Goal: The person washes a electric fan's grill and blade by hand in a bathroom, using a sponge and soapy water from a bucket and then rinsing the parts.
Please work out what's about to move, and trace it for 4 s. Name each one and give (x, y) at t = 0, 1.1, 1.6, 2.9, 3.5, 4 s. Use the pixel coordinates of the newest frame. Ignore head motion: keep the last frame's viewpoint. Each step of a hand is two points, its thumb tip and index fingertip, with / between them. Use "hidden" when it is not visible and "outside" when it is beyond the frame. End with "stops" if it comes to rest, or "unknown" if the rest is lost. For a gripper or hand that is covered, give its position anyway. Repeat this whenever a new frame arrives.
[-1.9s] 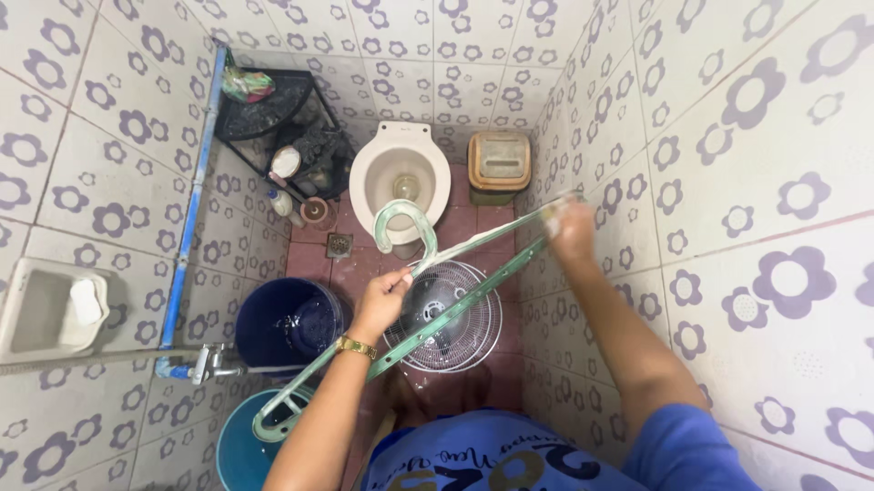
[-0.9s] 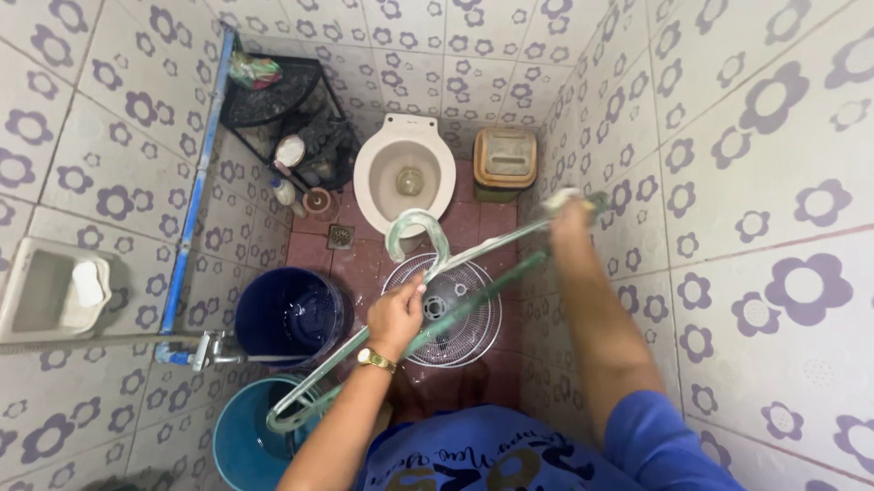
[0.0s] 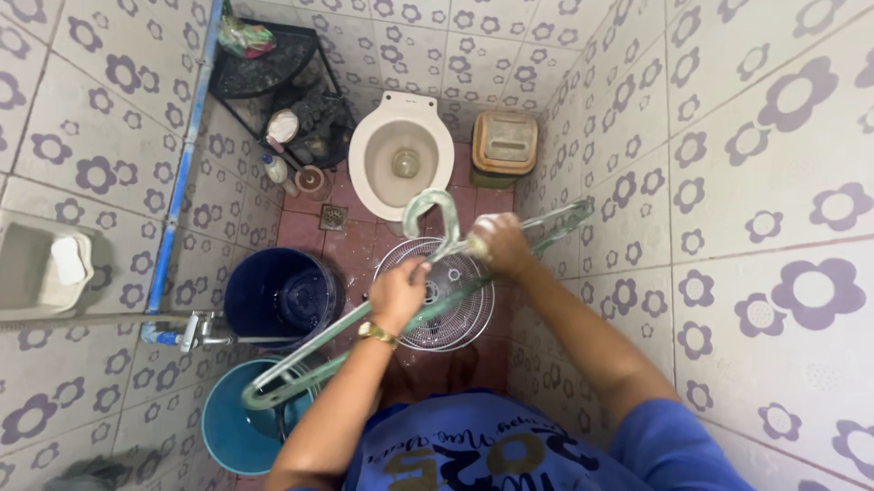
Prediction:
large green plastic clothes hanger: (440, 280) (458, 232) (446, 246) (569, 138) (491, 149) (453, 226)
yellow and green sponge: (482, 237) (498, 228) (573, 175) (491, 244) (438, 277) (484, 185)
left hand: (426, 267)/(423, 262) (415, 231)/(418, 235) (408, 241)/(409, 243) (451, 233)/(455, 224) (385, 253)/(385, 245) (349, 269)/(341, 272)
right hand: (468, 250)/(470, 233) (484, 211)/(488, 216) (563, 158)/(561, 157) (473, 233)/(478, 233) (420, 280)/(423, 283) (466, 199)/(472, 171)

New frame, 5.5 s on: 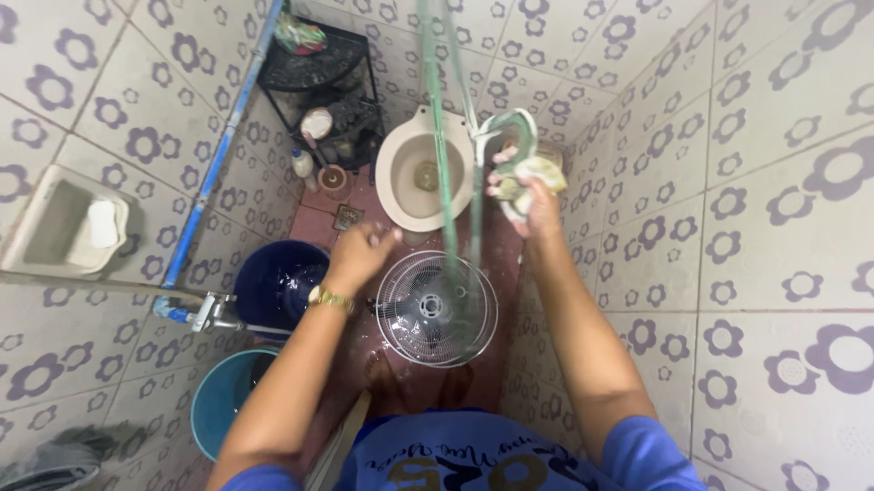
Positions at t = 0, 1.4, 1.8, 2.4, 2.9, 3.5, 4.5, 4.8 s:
large green plastic clothes hanger: (460, 157) (427, 233) (423, 230) (427, 232) (423, 232) (430, 236) (435, 214) (425, 211)
yellow and green sponge: (530, 180) (483, 221) (462, 217) (477, 213) (444, 184) (423, 134) (438, 263) (479, 295)
left hand: (397, 236)/(377, 231) (402, 216)/(413, 216) (399, 216)/(413, 217) (399, 218)/(413, 218) (412, 223)/(420, 230) (433, 237)/(434, 241) (402, 194)/(415, 200) (362, 184)/(376, 199)
right hand: (517, 173)/(508, 153) (470, 223)/(476, 216) (453, 220)/(462, 203) (464, 220)/(465, 203) (430, 192)/(431, 169) (409, 151)/(422, 114) (432, 271)/(433, 245) (475, 296)/(472, 288)

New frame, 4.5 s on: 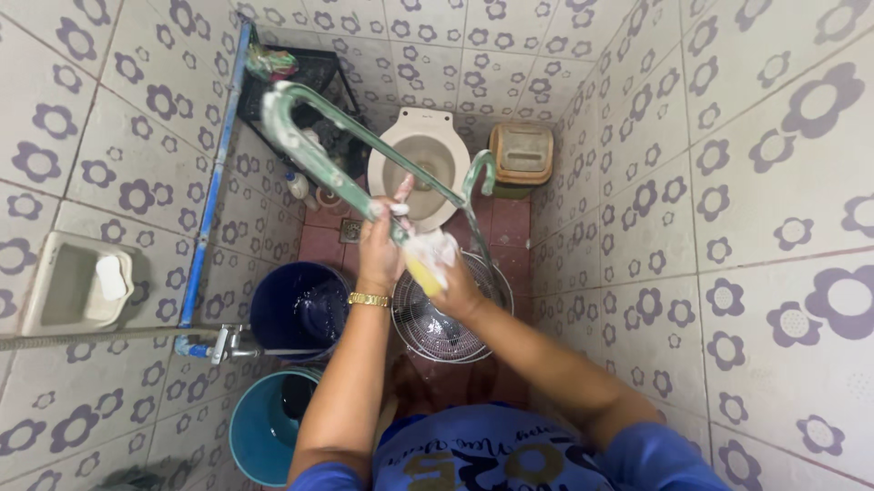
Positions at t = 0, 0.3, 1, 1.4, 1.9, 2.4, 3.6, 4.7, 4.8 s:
large green plastic clothes hanger: (417, 218) (404, 218) (437, 235) (440, 250) (439, 268) (442, 270) (430, 271) (429, 279) (427, 279)
yellow and green sponge: (427, 266) (480, 290) (489, 242) (500, 227) (516, 226) (502, 227) (610, 187) (618, 208) (613, 221)
left hand: (382, 204)/(395, 208) (339, 201)/(354, 214) (377, 221)/(364, 205) (426, 238)/(429, 230) (423, 250)/(424, 248) (424, 254)/(426, 252) (402, 261)/(412, 258) (406, 271)/(412, 269) (407, 272)/(413, 269)
right hand: (423, 274)/(419, 249) (475, 291)/(472, 284) (477, 246)/(482, 235) (480, 228)/(488, 217) (497, 222)/(498, 219) (491, 236)/(492, 220) (596, 187)/(606, 184) (604, 205)/(608, 203) (606, 208)/(599, 207)

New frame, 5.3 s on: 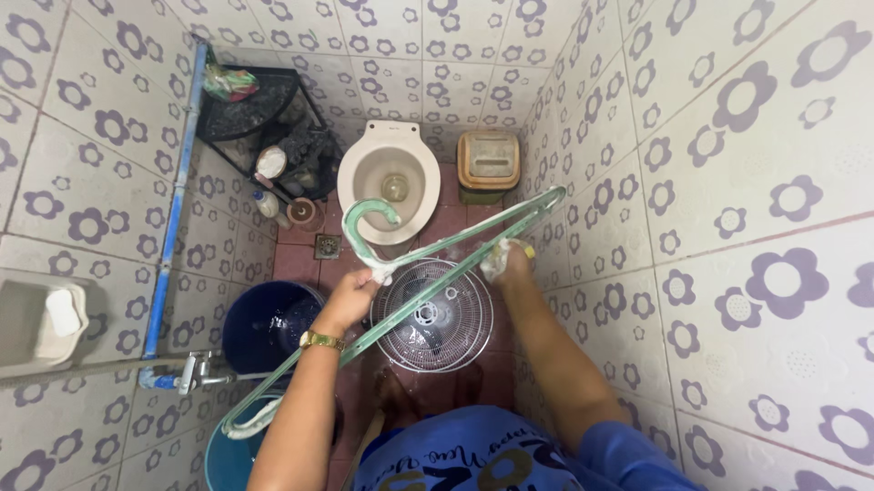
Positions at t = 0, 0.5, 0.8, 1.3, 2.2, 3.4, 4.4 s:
yellow and green sponge: (509, 254) (486, 269) (503, 256) (410, 259) (434, 207) (437, 214) (430, 233)
left hand: (380, 281)/(388, 278) (388, 276)/(395, 275) (387, 272)/(396, 270) (401, 278)/(398, 278) (399, 268)/(388, 259) (402, 264)/(394, 252) (398, 260)/(391, 246)
right hand: (500, 239)/(496, 236) (468, 265)/(468, 260) (492, 249)/(494, 246) (401, 266)/(401, 252) (423, 216)/(428, 203) (432, 215)/(435, 204) (427, 236)/(422, 221)

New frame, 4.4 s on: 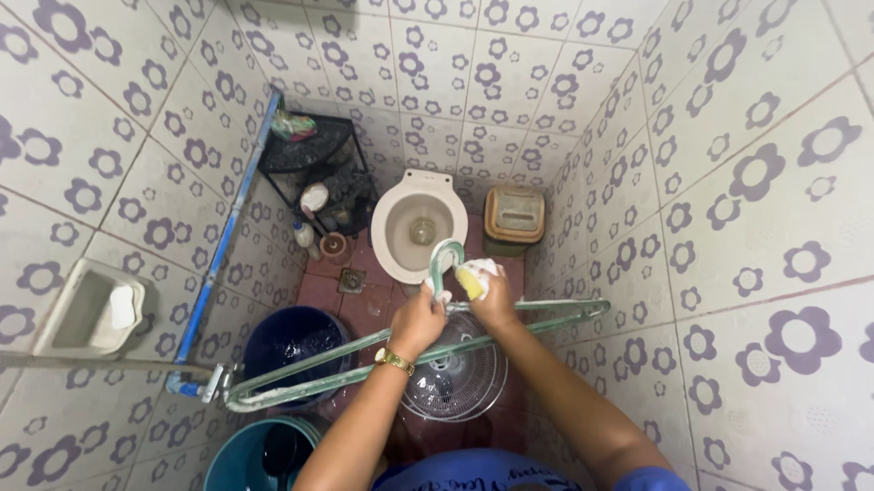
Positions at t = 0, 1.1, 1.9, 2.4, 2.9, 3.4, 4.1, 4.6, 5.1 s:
large green plastic clothes hanger: (434, 334) (438, 325) (441, 334) (437, 337) (471, 281) (443, 278) (421, 288) (409, 301) (383, 317)
yellow and green sponge: (472, 280) (469, 311) (473, 302) (604, 274) (468, 266) (472, 241) (507, 338) (466, 337) (535, 378)
left hand: (442, 301)/(436, 288) (434, 296)/(431, 290) (439, 313)/(440, 305) (415, 316)/(418, 311) (459, 298)/(452, 272) (441, 303)/(441, 281) (371, 249)/(375, 237) (436, 298)/(418, 291) (372, 307)/(386, 309)
right hand: (470, 282)/(466, 268) (463, 311)/(465, 294) (466, 290)/(461, 289) (605, 262)/(595, 264) (448, 260)/(463, 247) (456, 248)/(469, 225) (488, 341)/(497, 334) (457, 337)/(460, 327) (531, 383)/(522, 370)

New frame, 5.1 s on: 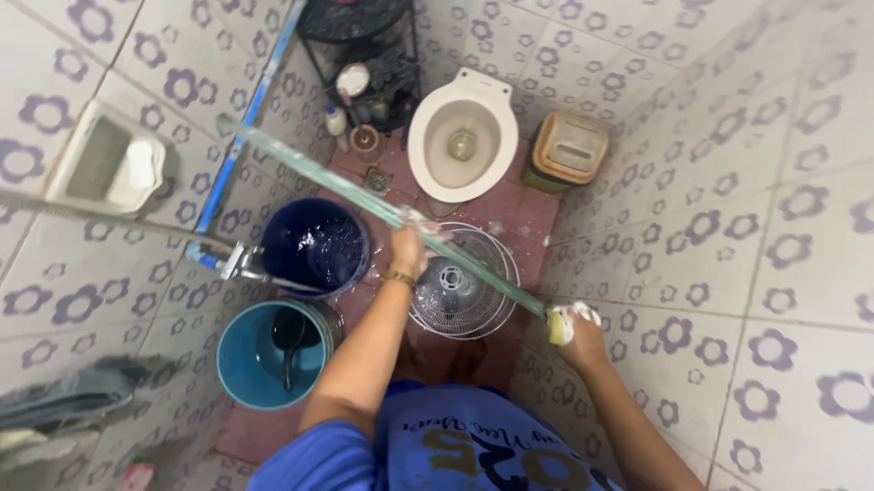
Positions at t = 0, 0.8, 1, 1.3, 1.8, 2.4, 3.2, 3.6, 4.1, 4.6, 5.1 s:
large green plastic clothes hanger: (417, 225) (464, 180) (474, 146) (480, 153) (479, 145) stops
yellow and green sponge: (561, 325) (533, 256) (525, 221) (526, 220) (525, 202) (433, 240) (413, 267) (432, 261) (484, 257) (487, 257) (490, 266)
black plastic water dipper: (294, 331) (294, 331) (294, 331) (294, 331) (294, 331) (298, 328) (323, 342) (384, 292) (344, 249) (331, 246) (345, 245)
left hand: (409, 213)/(422, 219) (433, 239)/(438, 244) (432, 249)/(435, 250) (417, 263)/(418, 263) (396, 262)/(396, 259) (299, 323)/(283, 340) (346, 351)/(348, 362) (398, 307)/(395, 317) (373, 262)/(374, 264) (361, 242)/(363, 246) (345, 241)/(347, 241)
right hand: (555, 329)/(550, 314) (528, 256)/(536, 251) (519, 219)/(528, 218) (519, 225)/(530, 211) (518, 201)/(527, 197) (434, 229)/(425, 236) (421, 250)/(409, 259) (439, 252)/(436, 258) (497, 236)/(480, 246) (497, 249)/(485, 244) (497, 257)/(492, 254)

